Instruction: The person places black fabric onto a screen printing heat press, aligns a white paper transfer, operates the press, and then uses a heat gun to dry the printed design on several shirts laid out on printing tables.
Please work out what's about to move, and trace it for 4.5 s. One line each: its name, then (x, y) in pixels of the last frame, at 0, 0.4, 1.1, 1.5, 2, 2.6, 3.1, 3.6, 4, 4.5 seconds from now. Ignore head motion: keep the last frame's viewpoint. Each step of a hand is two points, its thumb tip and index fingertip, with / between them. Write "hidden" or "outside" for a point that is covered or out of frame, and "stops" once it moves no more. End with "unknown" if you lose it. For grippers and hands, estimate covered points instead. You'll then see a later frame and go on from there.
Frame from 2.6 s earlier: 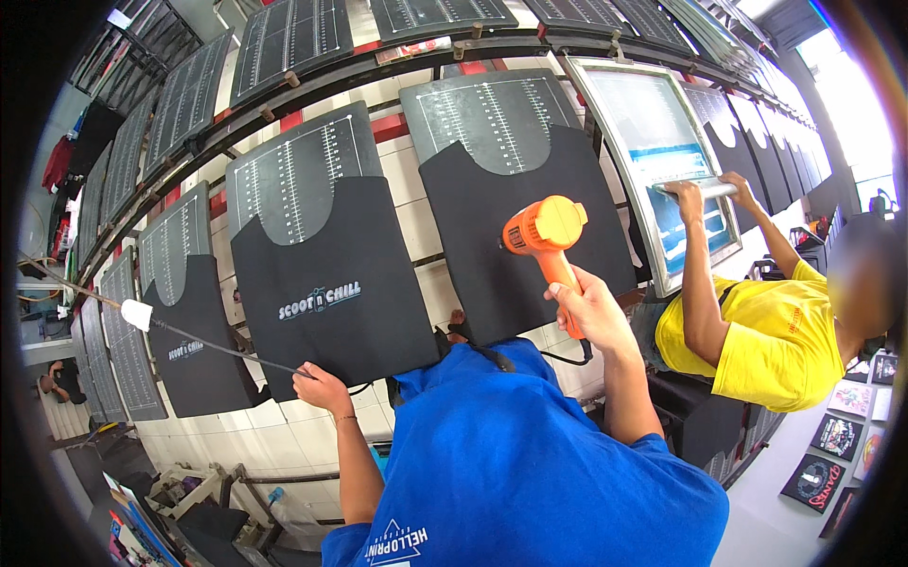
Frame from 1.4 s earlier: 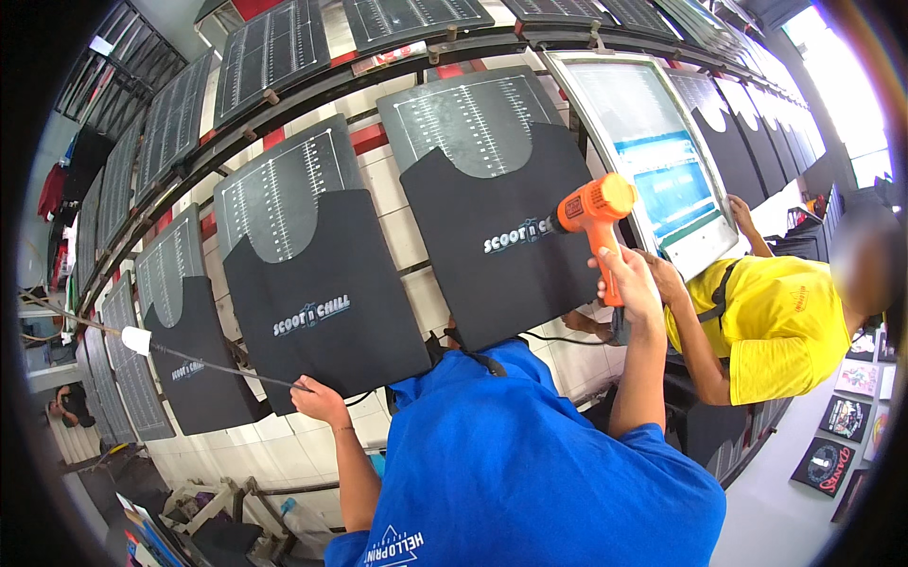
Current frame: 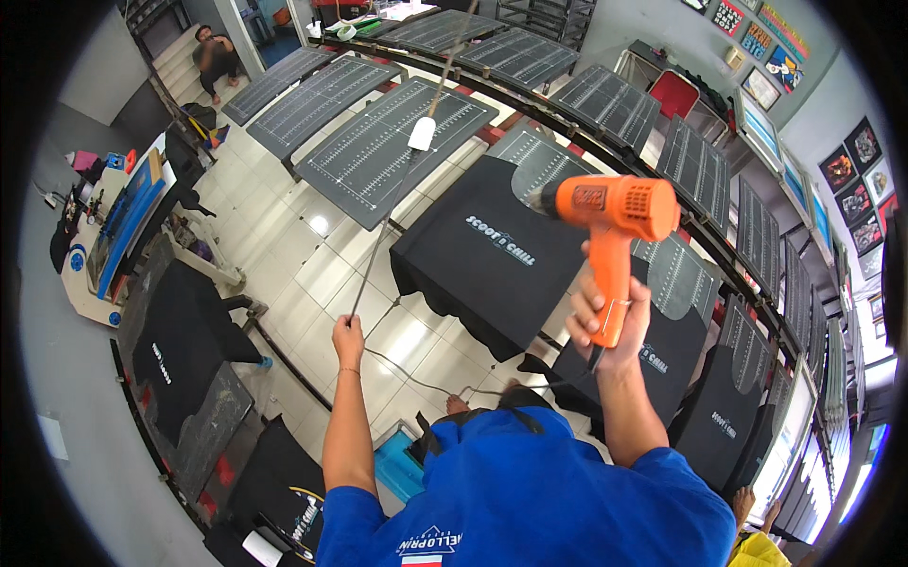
orange heat gun: (613, 220) (452, 68) (362, 99) (367, 100) (315, 103) hidden hidden hidden hidden hidden
blue and cream sliding heat press head: (121, 227) (121, 227) (121, 227) (121, 227) (121, 227) (125, 225) (121, 200) (119, 186) (119, 179) (115, 178)
black printed shirt panel: hidden hidden (183, 201) (183, 201) (183, 201) (183, 201) (183, 201) (158, 214) (153, 199) (146, 197)
left hand: (355, 315)/(353, 318) (302, 227)/(290, 218) (343, 419)/(348, 424) (291, 338)/(296, 346) (217, 260)/(223, 261) (198, 229)/(206, 229) (186, 217)/(195, 220) (202, 203)/(207, 205) (197, 196)/(199, 198) (178, 182)/(181, 183)
right hand: (639, 276)/(589, 249) (500, 141)/(482, 136) (389, 141)/(393, 120) (405, 132)/(417, 117) (268, 112)/(276, 99) (138, 169)/(135, 169) (134, 155)/(134, 155) (136, 150)/(136, 147) (138, 148)/(135, 143) (174, 164)/(178, 174)

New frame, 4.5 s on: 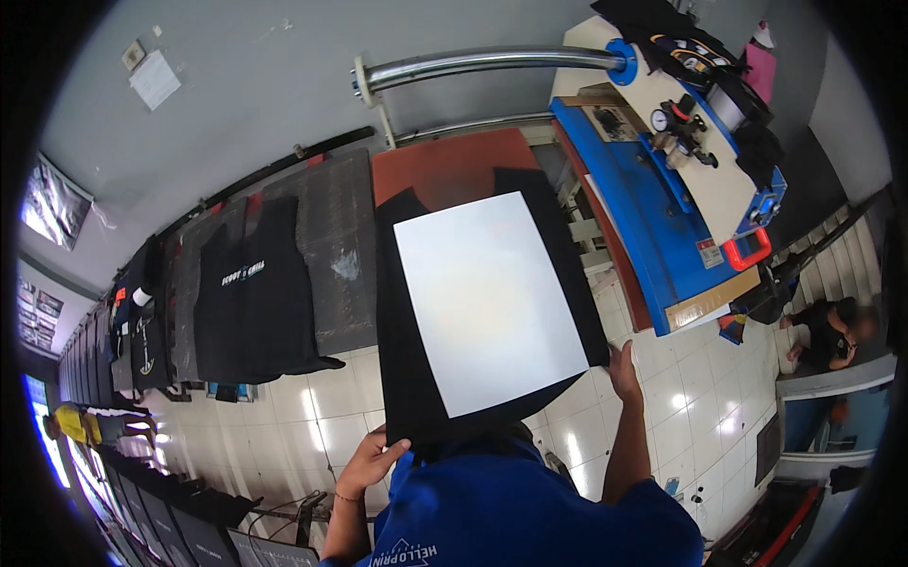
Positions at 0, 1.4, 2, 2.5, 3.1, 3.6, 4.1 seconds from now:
white paper sheet: (487, 302) (198, 216) (245, 258) (236, 273) (247, 268) (258, 326) (470, 488)
black printed shirt panel: (482, 315) (157, 269) (250, 323) (247, 328) (249, 310) stops
left hand: (408, 442)/(414, 441) (102, 291)/(110, 282) (200, 363)/(208, 361) (206, 384)/(213, 383) (229, 326)/(220, 333) (267, 388)/(277, 385) (197, 318)/(194, 318)
right hand: (619, 344)/(606, 338) (196, 183)/(206, 175) (338, 332)/(339, 334) (328, 345)/(335, 351) (305, 357)/(311, 351) (302, 350)/(311, 347) (529, 564)/(536, 556)

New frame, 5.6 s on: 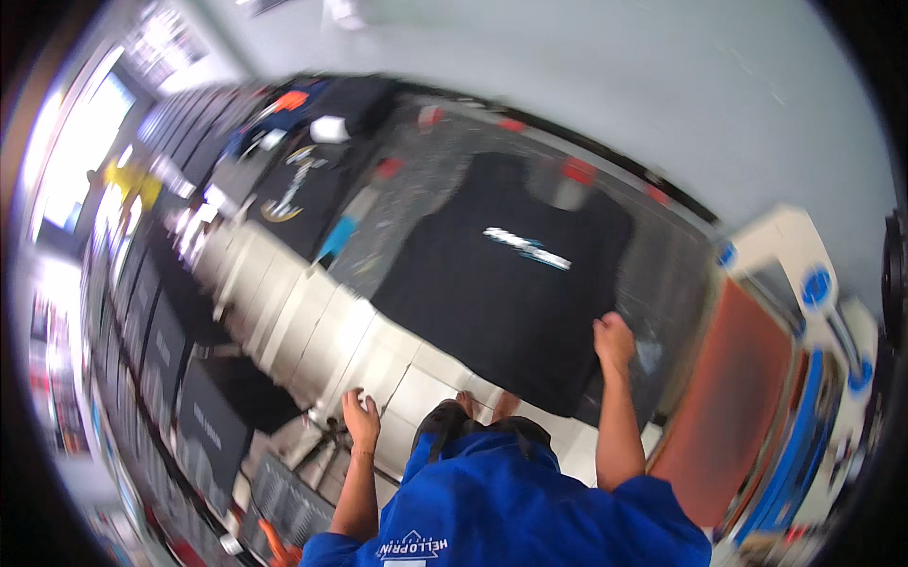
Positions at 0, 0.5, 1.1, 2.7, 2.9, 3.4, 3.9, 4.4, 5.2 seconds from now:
black printed shirt panel: (220, 418) (220, 418) (195, 417) outside (717, 494) (814, 413) (710, 447) (697, 444) (689, 441)
left hand: (368, 398)/(362, 389) (313, 430)/(312, 430) (284, 409)/(287, 406) (268, 397)/(281, 327) (602, 299)/(602, 232) (792, 393)/(807, 350) (588, 451)/(592, 448) (546, 479)/(549, 480) (556, 472)/(557, 456)
right hand: (600, 321)/(609, 322) (522, 240)/(529, 230) (197, 323)/(210, 327) (775, 566)/(800, 530) (825, 503)/(830, 474) unknown

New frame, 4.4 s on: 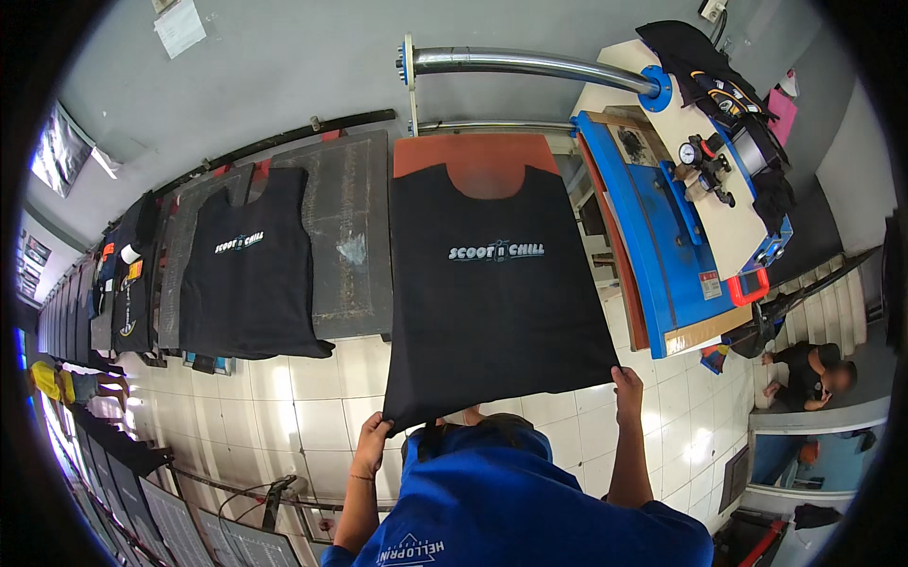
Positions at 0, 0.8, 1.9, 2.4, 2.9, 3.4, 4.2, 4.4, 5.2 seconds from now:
white paper sheet: outside outside outside outside outside outside (452, 269) (516, 260) (518, 292)
black printed shirt panel: (494, 291) (440, 302) stops
left hand: (392, 422)/(395, 421) (397, 411)/(393, 396) (392, 257)/(401, 258) (392, 279)/(393, 282) outside outside (318, 251)/(324, 207) (404, 298)/(402, 289) (454, 369)/(446, 356)
right hand: (614, 367)/(612, 372) (618, 380)/(618, 377) (726, 279)/(734, 280) (668, 218)/(689, 208) (264, 397)/(240, 385) (327, 483)/(294, 464) (579, 319)/(575, 327) (592, 321)/(587, 332) (721, 299)/(737, 288)

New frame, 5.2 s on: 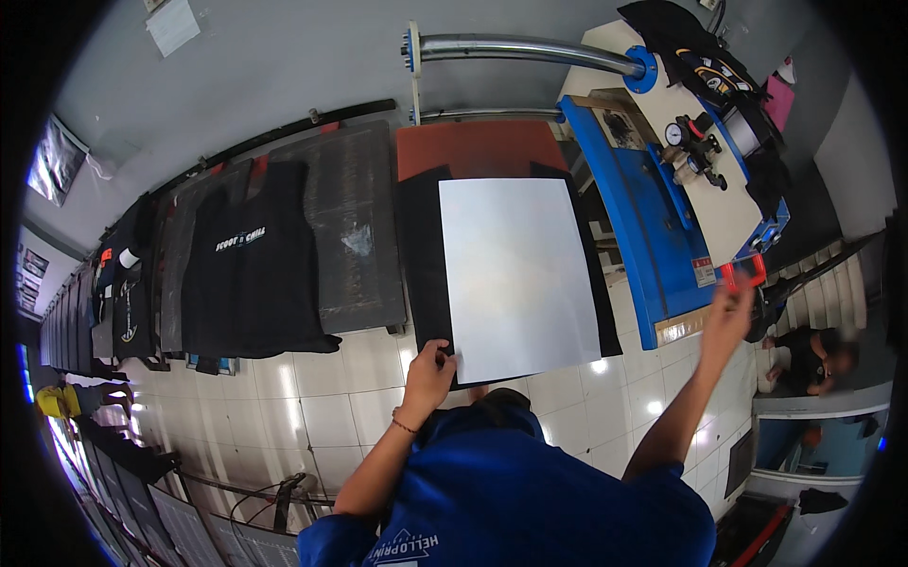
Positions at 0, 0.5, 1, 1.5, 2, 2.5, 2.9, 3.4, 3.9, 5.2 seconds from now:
blue and cream sliding heat press head: (684, 184) (681, 186) (613, 186) (570, 184) (581, 200) stops
black printed shirt panel: (140, 511) (140, 511) (140, 511) (140, 511) (140, 511) (140, 511) (140, 511) (140, 511) (147, 510) (141, 556)
left hand: (454, 358)/(445, 345) (485, 369)/(489, 353) (649, 391)/(658, 313) (606, 441)/(613, 349) (314, 482)/(320, 457) (215, 457)/(218, 442) (176, 492)/(178, 484) (142, 492)/(149, 503) (163, 510)/(170, 506) (141, 517)/(162, 533)
right hand: (723, 282)/(738, 272) (717, 280)/(731, 278) (744, 313)/(769, 278) (734, 334)/(753, 291) (649, 342)/(661, 306) (174, 321)/(176, 317) (130, 429)/(133, 430) (110, 459)/(116, 460) (117, 477)/(129, 477) unknown

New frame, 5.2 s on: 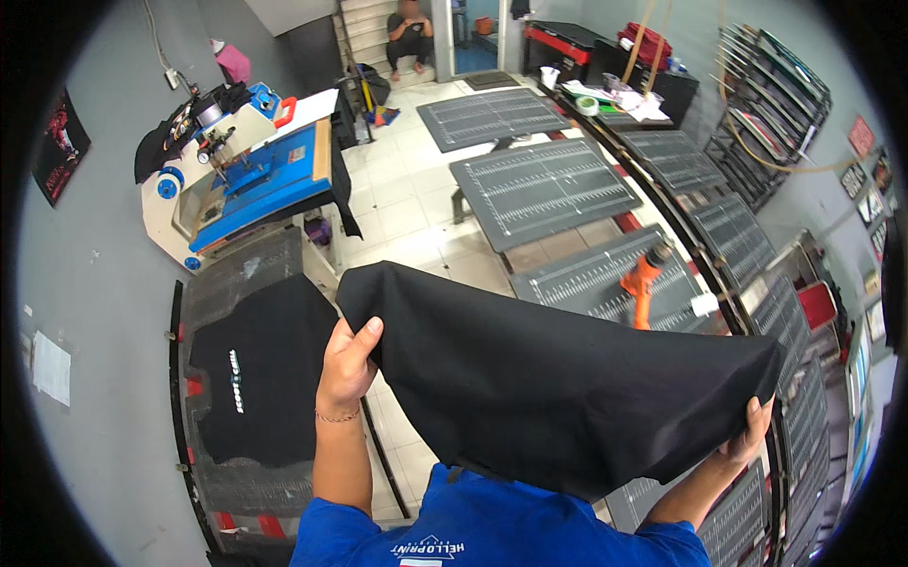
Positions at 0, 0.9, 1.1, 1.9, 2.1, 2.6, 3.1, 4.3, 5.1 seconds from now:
black printed shirt panel: (553, 390) (466, 78) (455, 49) (481, 167) (479, 161) (409, 92) hidden hidden hidden
left hand: (376, 322)/(384, 287) (394, 61)/(402, 61) (388, 53)/(396, 53) (410, 208)/(415, 212) (401, 230)/(401, 233) (317, 261)/(316, 263) (312, 430)/(313, 455) (302, 253)/(283, 266) (248, 396)/(245, 420)
right hand: (756, 403)/(758, 360) (554, 54)/(552, 58) (562, 43)/(559, 46) (572, 208)/(578, 213) (535, 154)/(543, 156) (320, 107)/(316, 108) (291, 102)/(291, 115) stops

